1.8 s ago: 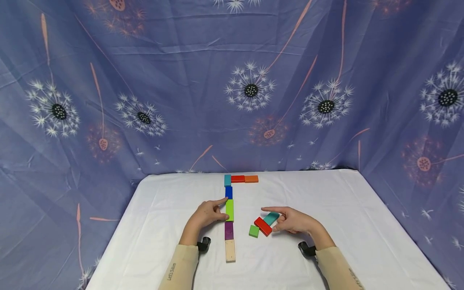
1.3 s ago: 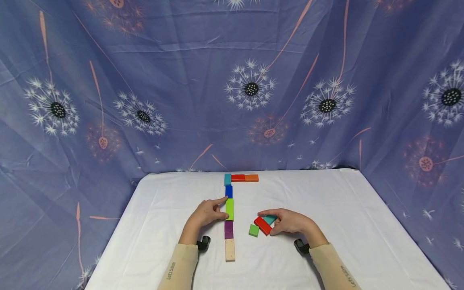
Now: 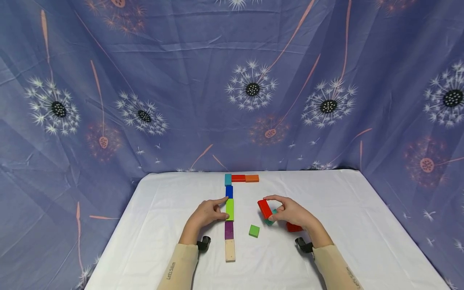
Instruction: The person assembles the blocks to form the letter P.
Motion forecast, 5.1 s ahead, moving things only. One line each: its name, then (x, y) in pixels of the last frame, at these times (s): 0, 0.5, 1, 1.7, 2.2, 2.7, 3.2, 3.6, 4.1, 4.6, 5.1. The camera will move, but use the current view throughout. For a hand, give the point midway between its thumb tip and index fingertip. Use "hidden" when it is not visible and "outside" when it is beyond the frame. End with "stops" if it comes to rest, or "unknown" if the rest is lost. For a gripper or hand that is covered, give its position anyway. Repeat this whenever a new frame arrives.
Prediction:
red rectangular block: (265, 209) (266, 187) (263, 182) stops
right hand: (267, 211) (268, 189) (264, 183) (266, 186) (265, 186) (265, 186) (264, 185) (265, 184) (269, 178) (264, 200) (256, 226)

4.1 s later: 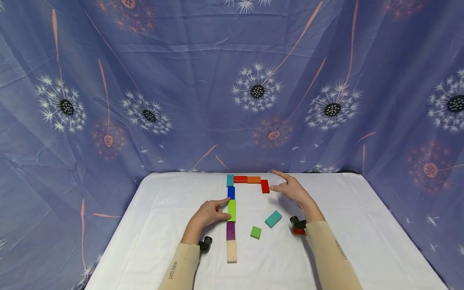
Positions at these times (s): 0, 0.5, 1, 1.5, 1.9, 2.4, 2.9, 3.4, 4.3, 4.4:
small green square block: (256, 232) (256, 232) (256, 232) (256, 232) (256, 232) (256, 231) (254, 219) (248, 204) (239, 200) (239, 200)
right hand: (272, 179) (266, 202) (258, 227) (257, 235) (258, 237) (258, 235) (257, 222) (250, 207) (241, 202) (241, 202)

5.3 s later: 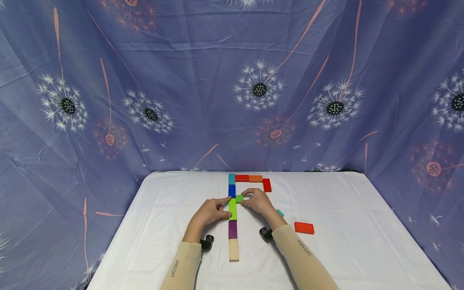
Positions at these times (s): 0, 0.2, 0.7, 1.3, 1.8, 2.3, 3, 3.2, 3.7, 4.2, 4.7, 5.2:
teal rectangular block: (280, 213) (280, 213) (280, 213) (280, 213) (280, 213) (278, 219) (275, 216) (274, 215) (273, 209) (266, 202) (258, 200) (253, 200)
right hand: (241, 201) (242, 200) (252, 198) (269, 204) (277, 215) (278, 218) (279, 218) (278, 216) (277, 211) (270, 204) (262, 202) (259, 202)

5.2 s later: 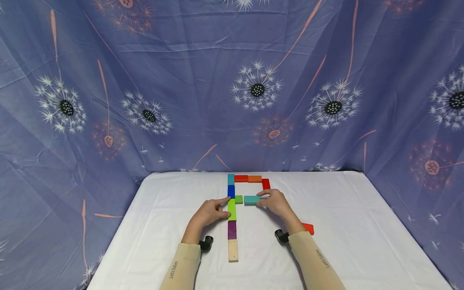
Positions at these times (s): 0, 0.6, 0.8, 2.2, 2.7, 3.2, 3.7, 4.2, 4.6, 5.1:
orange-red rectangular block: (308, 229) (308, 229) (308, 229) (308, 229) (306, 231) (305, 229) (303, 227) (303, 225) (302, 219) (290, 208)
right hand: (258, 202) (257, 201) (256, 201) (297, 206) (315, 229) (315, 232) (303, 227) (304, 226) (304, 220) (293, 208)

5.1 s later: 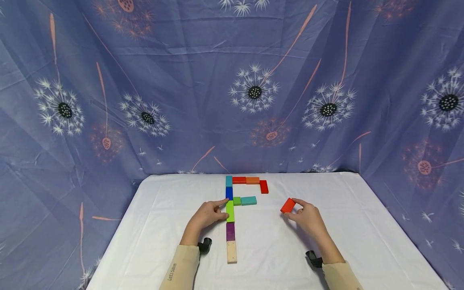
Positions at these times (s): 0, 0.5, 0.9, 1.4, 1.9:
orange-red rectangular block: (288, 206) (268, 200) (265, 199) stops
right hand: (290, 209) (270, 203) (267, 202) stops

